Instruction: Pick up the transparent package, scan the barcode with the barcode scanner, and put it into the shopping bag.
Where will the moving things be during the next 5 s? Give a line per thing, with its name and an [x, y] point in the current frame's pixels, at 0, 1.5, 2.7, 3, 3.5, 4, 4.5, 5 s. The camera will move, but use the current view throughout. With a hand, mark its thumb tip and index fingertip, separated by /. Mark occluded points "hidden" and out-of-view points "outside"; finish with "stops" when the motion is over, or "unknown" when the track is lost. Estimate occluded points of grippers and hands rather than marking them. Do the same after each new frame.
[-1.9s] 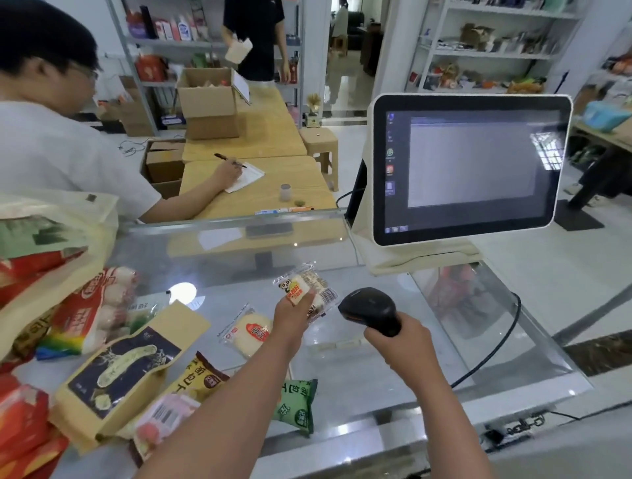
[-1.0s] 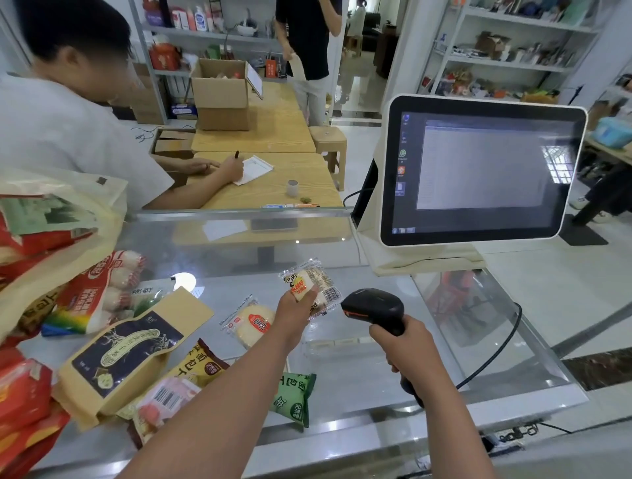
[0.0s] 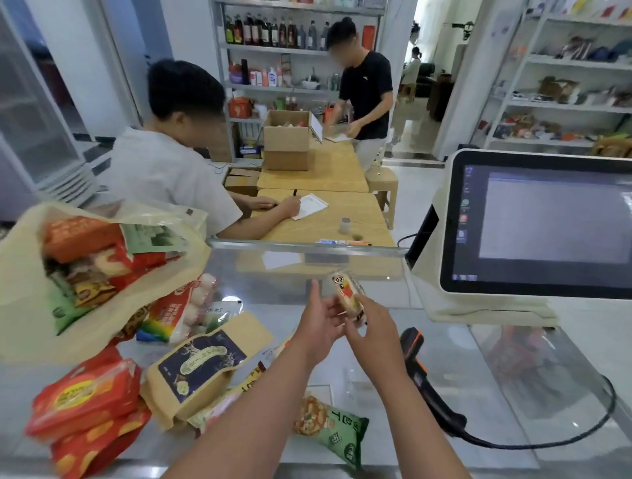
black barcode scanner: [427, 383] [427, 383] [427, 383] [427, 383] [427, 383] [427, 383] [427, 383] [409, 368]
clear rice cracker packet: [276, 354] hidden [276, 348] [287, 349] [304, 297] [334, 290] [361, 320] [358, 332]
pale yellow plastic shopping bag: [97, 275] [94, 259] [155, 261] stops
left hand: [316, 282]/[354, 297] outside [281, 318]/[285, 308] [288, 320]/[290, 315] [317, 273]/[316, 287] [337, 276]/[341, 273] [365, 308]/[367, 306] [363, 325]/[356, 321]
right hand: [347, 320]/[351, 294] [40, 274]/[53, 278] [274, 346]/[287, 318] [282, 370]/[296, 339] [304, 295]/[313, 276] [359, 310]/[353, 319] [387, 330]/[381, 337] [398, 385]/[422, 361]

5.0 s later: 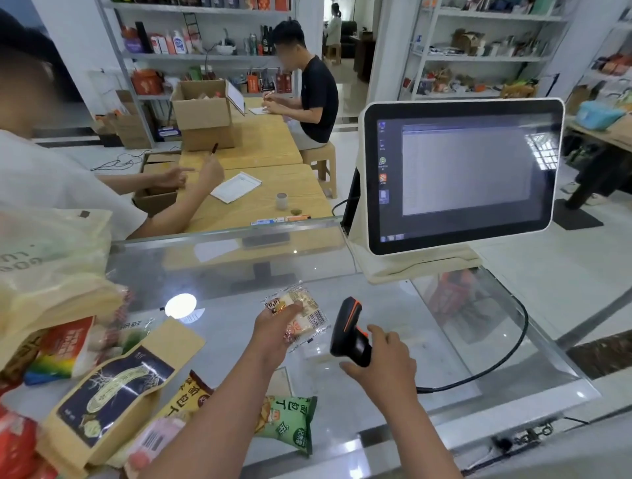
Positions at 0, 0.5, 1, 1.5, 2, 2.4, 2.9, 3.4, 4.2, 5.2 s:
black barcode scanner: [353, 338] [371, 329] [369, 329] [367, 332] [369, 332] [369, 330] [356, 329] [345, 324] stops
clear rice cracker packet: [297, 314] [298, 315] [299, 315] [300, 316] [300, 316] [302, 317] [301, 316] [301, 304] [94, 302] outside
pale yellow plastic shopping bag: [54, 277] [54, 277] [54, 277] [54, 277] [54, 277] [54, 277] [54, 277] [54, 277] outside outside
left hand: [303, 305]/[297, 302] [302, 305]/[298, 305] [300, 306]/[298, 303] [300, 305]/[297, 303] [300, 305]/[298, 304] [302, 307]/[300, 306] [304, 308]/[298, 306] [277, 279]/[299, 287] outside outside
right hand: [344, 358]/[365, 328] [364, 344]/[374, 354] [362, 342]/[370, 352] [363, 345]/[368, 352] [364, 347]/[371, 355] [365, 346]/[373, 355] [354, 351]/[358, 336] [321, 333]/[332, 306] [84, 305]/[82, 299] outside

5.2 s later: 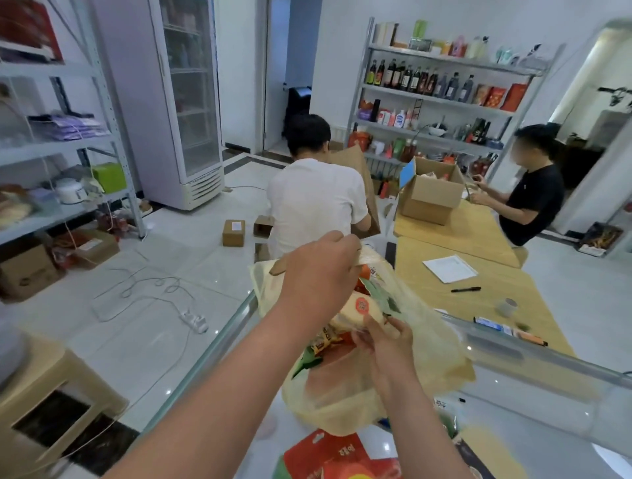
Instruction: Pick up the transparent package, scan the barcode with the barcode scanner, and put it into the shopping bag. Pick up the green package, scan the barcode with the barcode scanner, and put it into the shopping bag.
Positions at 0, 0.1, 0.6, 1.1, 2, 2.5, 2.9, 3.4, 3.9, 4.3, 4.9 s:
clear rice cracker packet: [357, 310] [363, 298] hidden hidden [319, 308] stops
green and white flat sachet: [445, 417] [445, 417] [445, 417] [452, 416] [464, 414] [496, 380] [543, 332] [573, 389] outside outside outside
pale yellow plastic shopping bag: [365, 341] [365, 339] [365, 341] [333, 330] stops
left hand: [349, 259]/[346, 255] [347, 260]/[345, 257] [351, 272]/[353, 252] [447, 311]/[440, 308] [487, 390]/[475, 394] [524, 398]/[498, 365] unknown
right hand: [365, 315]/[379, 315] [355, 297]/[374, 301] [331, 314]/[325, 307] [410, 350]/[399, 361] [467, 405]/[468, 410] [524, 382]/[524, 385] [541, 348]/[533, 346] outside outside outside outside

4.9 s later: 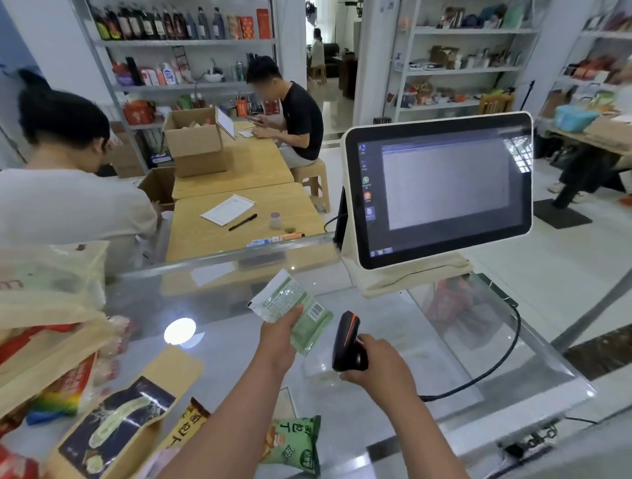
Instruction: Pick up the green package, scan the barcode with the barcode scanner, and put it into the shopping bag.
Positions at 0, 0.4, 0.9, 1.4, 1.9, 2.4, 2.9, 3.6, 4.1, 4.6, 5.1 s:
black barcode scanner: [350, 348] [366, 339] [364, 338] [366, 336] [356, 346] [361, 342] stops
green and white flat sachet: [291, 310] [298, 319] [300, 319] [300, 320] [301, 321] [294, 297] [212, 295] outside outside outside outside
pale yellow plastic shopping bag: [51, 316] [51, 316] [51, 316] [51, 316] [51, 316] [51, 316] [51, 316] outside outside outside outside
left hand: [303, 308]/[300, 297] [307, 316]/[305, 310] [311, 318]/[308, 308] [311, 318]/[308, 310] [309, 314]/[308, 310] [257, 284]/[296, 298] [185, 286]/[194, 292] outside outside outside outside
right hand: [339, 375]/[354, 347] [368, 358]/[379, 361] [364, 357]/[376, 358] [367, 357]/[378, 358] [355, 371]/[360, 344] [286, 311]/[302, 278] [242, 288]/[239, 271] outside unknown

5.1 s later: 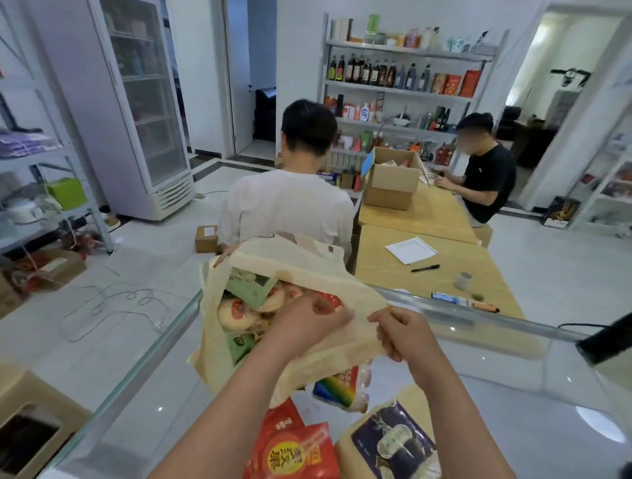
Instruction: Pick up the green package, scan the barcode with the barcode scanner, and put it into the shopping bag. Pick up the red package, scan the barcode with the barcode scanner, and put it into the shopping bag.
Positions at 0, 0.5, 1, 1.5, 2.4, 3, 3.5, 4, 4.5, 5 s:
red pack of small drink bottles: [342, 386] [342, 386] [342, 386] [342, 386] [342, 386] [402, 359] [423, 332] [556, 375] [577, 404] [560, 426]
pale yellow plastic shopping bag: [286, 311] [282, 306] [276, 297] [283, 294] [277, 308] [269, 323] [287, 310] stops
yellow and brown snack packet: hidden [324, 353] [320, 329] [330, 339] [424, 347] [464, 369] stops
left hand: [356, 308]/[337, 310] [319, 311]/[316, 305] [318, 299]/[321, 300] [315, 285]/[315, 284] [343, 323]/[336, 333] [395, 355]/[393, 350] [413, 336]/[418, 364] [528, 355]/[535, 379] [569, 398]/[538, 391] [554, 421]/[521, 414]
right hand: [378, 317]/[370, 326] [366, 364]/[364, 354] [282, 355]/[317, 311] [290, 374]/[327, 326] [424, 343]/[421, 328] [379, 378]/[395, 359] [408, 336]/[416, 324] [541, 375]/[556, 366] [620, 440]/[623, 443] outside

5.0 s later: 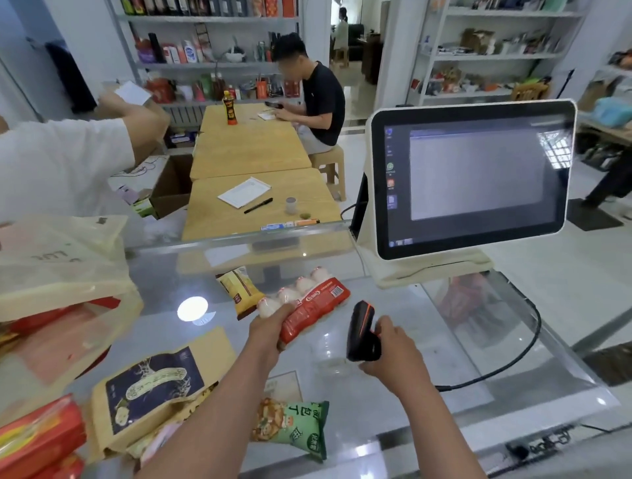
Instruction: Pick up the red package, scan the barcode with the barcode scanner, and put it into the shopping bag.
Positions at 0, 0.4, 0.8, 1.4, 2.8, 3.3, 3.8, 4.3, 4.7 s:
black barcode scanner: [363, 336] [385, 314] [384, 316] [386, 315] [384, 321] [381, 325] [386, 319] stops
right hand: [359, 365]/[376, 336] [383, 331]/[394, 334] [383, 332]/[394, 337] [383, 330]/[393, 332] [383, 336]/[387, 336] [382, 341]/[387, 342] [385, 336]/[388, 335] [386, 330]/[390, 327] [384, 335]/[390, 333]

